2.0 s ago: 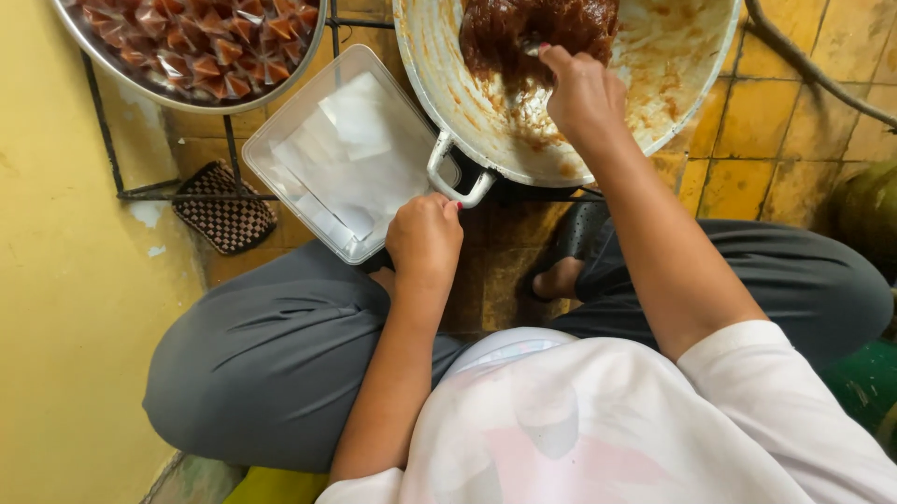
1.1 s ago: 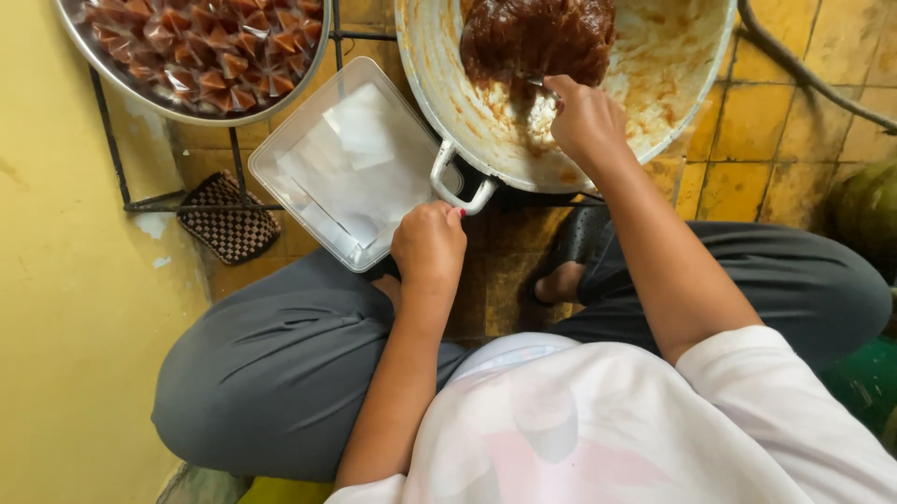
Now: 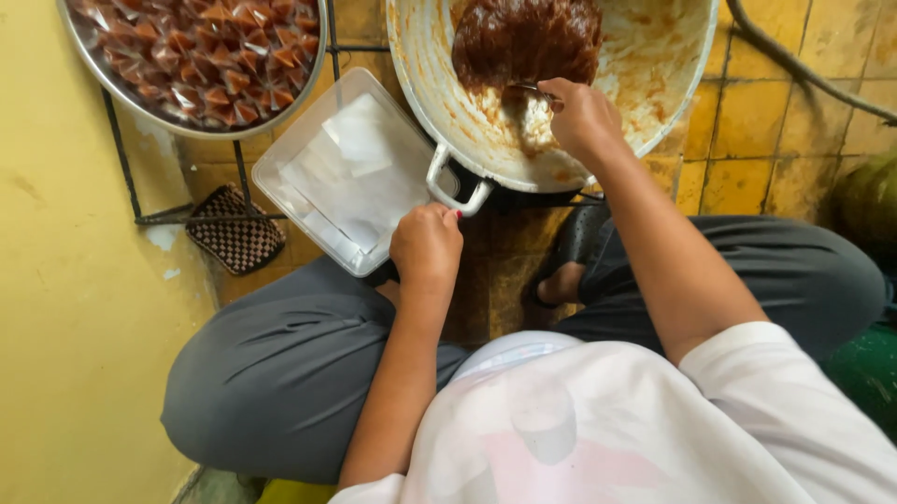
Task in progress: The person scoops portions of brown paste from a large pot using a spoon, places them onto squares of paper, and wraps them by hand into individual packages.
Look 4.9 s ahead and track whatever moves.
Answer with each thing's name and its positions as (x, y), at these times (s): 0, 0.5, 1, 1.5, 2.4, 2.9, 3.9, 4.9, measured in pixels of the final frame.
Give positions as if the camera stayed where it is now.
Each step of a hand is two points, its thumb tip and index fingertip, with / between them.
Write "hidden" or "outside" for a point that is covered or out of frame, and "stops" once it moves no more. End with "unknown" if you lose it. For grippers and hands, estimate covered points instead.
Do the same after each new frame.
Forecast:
metal spoon: (531, 87) (539, 89) (527, 106) (540, 87) (618, 85) (678, 162) (639, 200) (583, 121)
clear square wrapper: hidden hidden hidden hidden (495, 217) (620, 159) (587, 198) (550, 150)
left hand: (451, 212)/(449, 225) (452, 212)/(449, 229) (453, 213)/(450, 224) (452, 212)/(452, 228) (489, 218)/(505, 189) (615, 215)/(596, 136) (589, 227)/(564, 142) (525, 173)/(504, 117)
right hand: (580, 121)/(541, 83) (558, 114)/(545, 88) (568, 122)/(534, 101) (583, 126)/(552, 85) (652, 123)/(636, 70) (691, 226)/(709, 168) (649, 223)/(654, 201) (582, 142)/(586, 134)

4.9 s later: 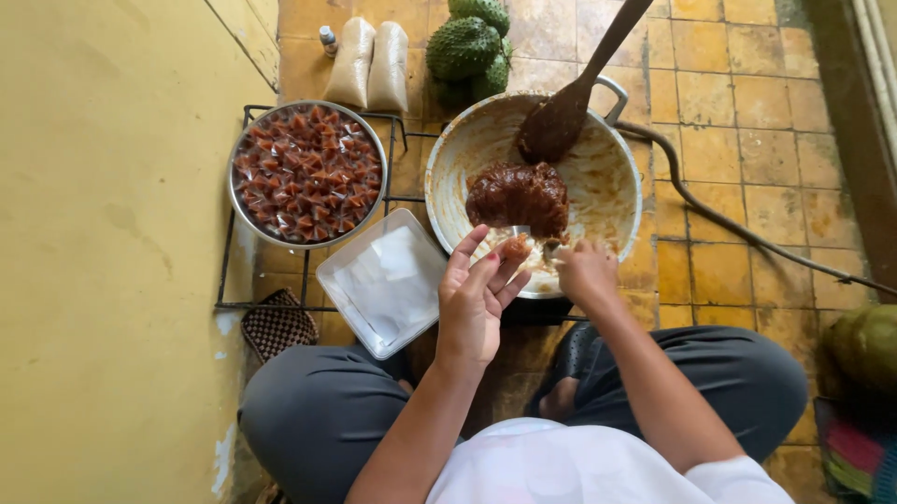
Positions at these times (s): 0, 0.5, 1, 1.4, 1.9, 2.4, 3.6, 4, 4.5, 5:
clear square wrapper: (513, 248) (528, 262) (542, 279) (545, 283) (563, 298) (565, 314) (548, 320) (552, 320) (538, 288) (538, 297)
left hand: (496, 259)/(486, 229) (506, 255)/(511, 247) (525, 266)/(533, 265) (553, 304)/(546, 267) (552, 302)/(548, 272) (561, 334)/(561, 301) (534, 306)/(547, 290) (534, 295)/(539, 295) (520, 289)/(527, 273) (525, 297)/(528, 279)
right hand: (555, 267)/(558, 262) (550, 268)/(545, 252) (573, 278)/(550, 262) (581, 289)/(569, 253) (583, 305)/(586, 301) (586, 313)/(576, 250) (568, 314)/(564, 309) (569, 295)/(560, 301) (549, 298)/(546, 274) (553, 305)/(549, 278)

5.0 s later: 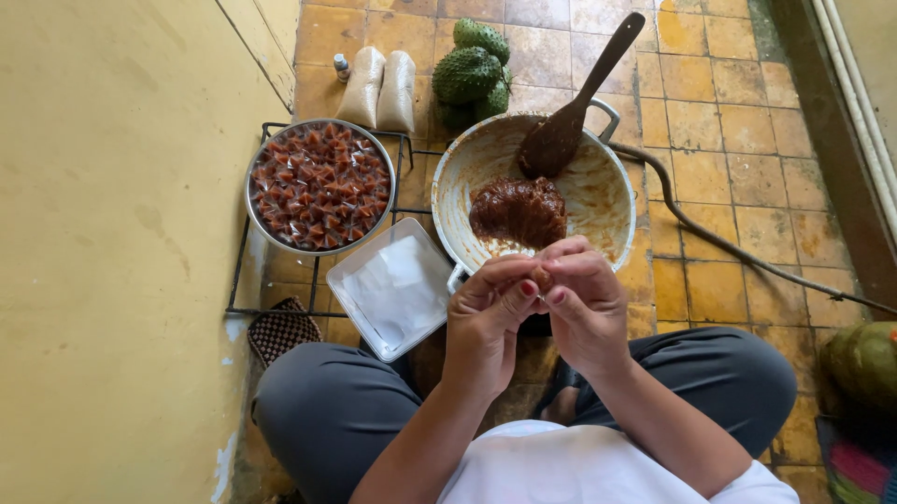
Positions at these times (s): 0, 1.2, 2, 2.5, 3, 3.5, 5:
left hand: (529, 281)/(531, 265) (521, 280)/(510, 253) (555, 296)/(550, 278) (535, 277)/(527, 244) (552, 292)/(550, 276) (545, 275)/(539, 272) (379, 274)/(380, 279)
right hand: (555, 289)/(551, 265) (572, 274)/(553, 265) (571, 290)/(560, 281) (573, 278)/(552, 265) (568, 291)/(564, 283) (558, 274)/(557, 272) (574, 267)/(576, 261)

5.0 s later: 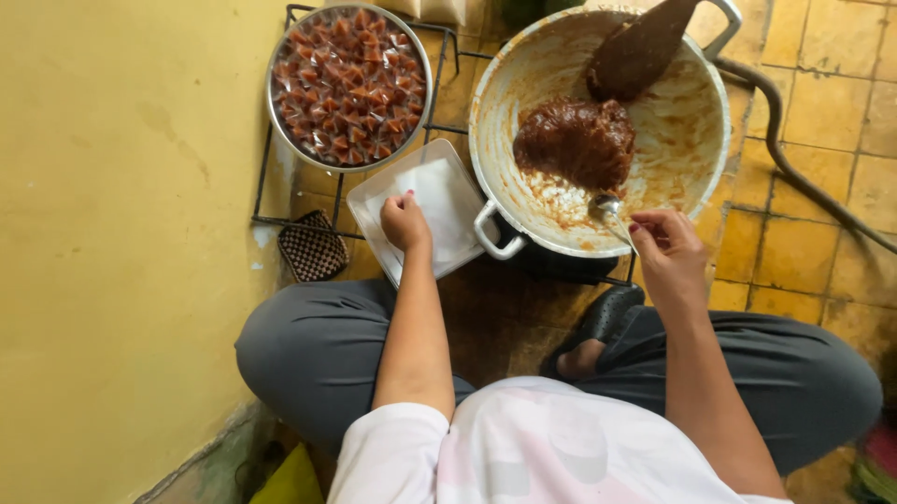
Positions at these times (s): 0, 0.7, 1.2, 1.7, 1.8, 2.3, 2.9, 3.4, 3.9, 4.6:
metal spoon: (614, 217) (614, 217) (614, 217) (614, 217) (614, 217) (614, 217) (614, 217) (609, 203) (597, 163) (562, 144)
clear square wrapper: hidden hidden (408, 188) (445, 205) (473, 213) (494, 217) (410, 202) (487, 232) (499, 263) (492, 262)
left hand: (409, 196)/(410, 202) (394, 197)/(395, 198) (405, 214)/(394, 189) (453, 214)/(454, 194) (468, 220)/(473, 204) (492, 209)/(491, 222) (396, 198)/(395, 185) (474, 234)/(488, 228) (493, 247)/(497, 254) (491, 246)/(486, 258)
right hand: (631, 225)/(636, 217) (628, 233)/(629, 223) (627, 238)/(629, 228) (579, 232)/(580, 215) (529, 237)/(535, 203) (510, 200)/(504, 213) (443, 216)/(445, 218) (625, 216)/(631, 209) (633, 187)/(614, 184) (596, 179)/(569, 150)

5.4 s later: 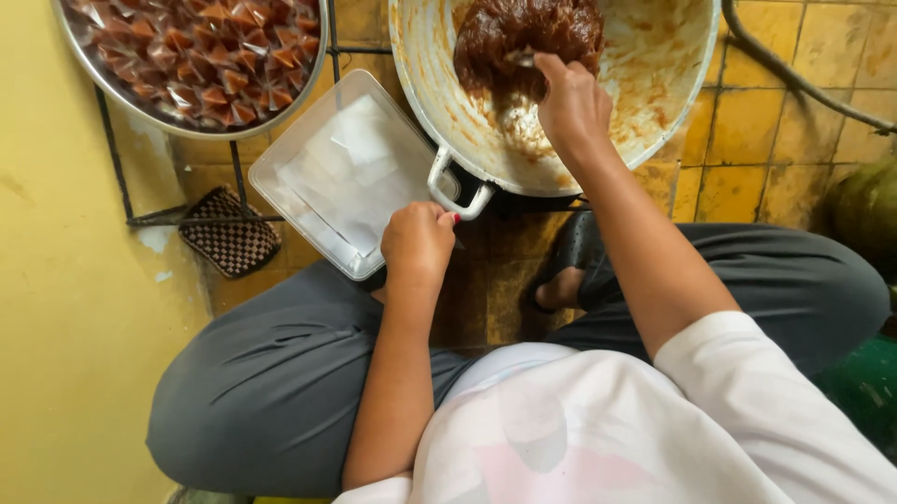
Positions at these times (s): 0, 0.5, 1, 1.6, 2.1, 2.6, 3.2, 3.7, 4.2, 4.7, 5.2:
metal spoon: (524, 59) (522, 60) (515, 87) (530, 96) (535, 99) (535, 116) (533, 120) (561, 94) (543, 98) (541, 99) (546, 111)
right hand: (569, 98)/(540, 58) (572, 93)/(533, 52) (566, 107)/(524, 78) (571, 113)/(531, 84) (568, 116)/(542, 90) (593, 147)/(549, 112) (573, 139)/(543, 118) (590, 114)/(564, 96) (589, 125)/(552, 88) (583, 123)/(547, 85) (579, 113)/(549, 97)

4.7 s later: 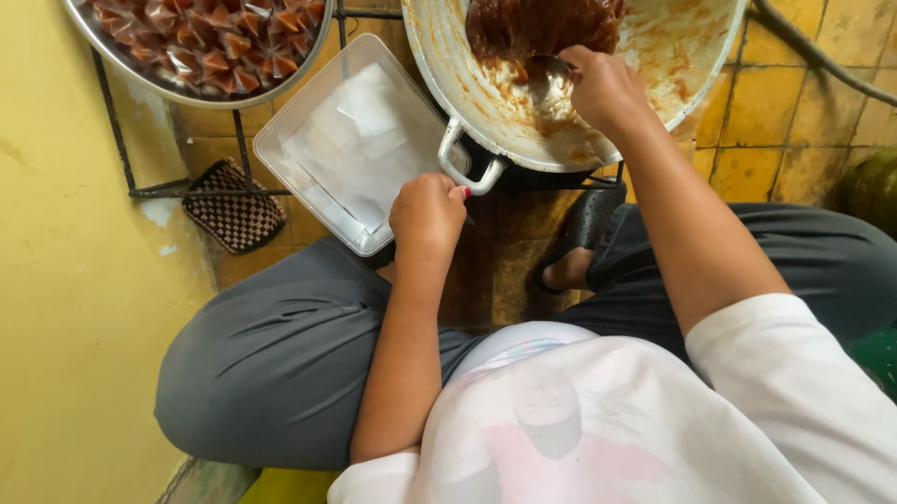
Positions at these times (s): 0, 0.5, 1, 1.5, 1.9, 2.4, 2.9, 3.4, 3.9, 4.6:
metal spoon: (555, 66) (560, 79) (578, 85) (560, 66) (553, 75) (571, 84) (664, 119) (605, 179) (616, 196) (630, 202)
clear square wrapper: (468, 214) (468, 213) (470, 213) (470, 213) (469, 216) (460, 219) (526, 155) (560, 145) (555, 194) (551, 204)
left hand: (462, 191)/(456, 205) (461, 188)/(455, 206) (461, 188)/(454, 208) (463, 189)/(458, 198) (462, 190)/(454, 206) (452, 197)/(457, 201) (538, 181)/(536, 125) (560, 197)/(526, 108) (560, 220)/(527, 137) (552, 230)/(524, 152)
right hand: (598, 91)/(562, 51) (595, 80)/(563, 64) (637, 83)/(592, 85) (596, 78)/(580, 51) (588, 76)/(576, 73) (586, 109)/(572, 84) (678, 176)/(686, 107) (624, 211)/(624, 167) (629, 215)/(638, 184) (655, 211)/(649, 209)

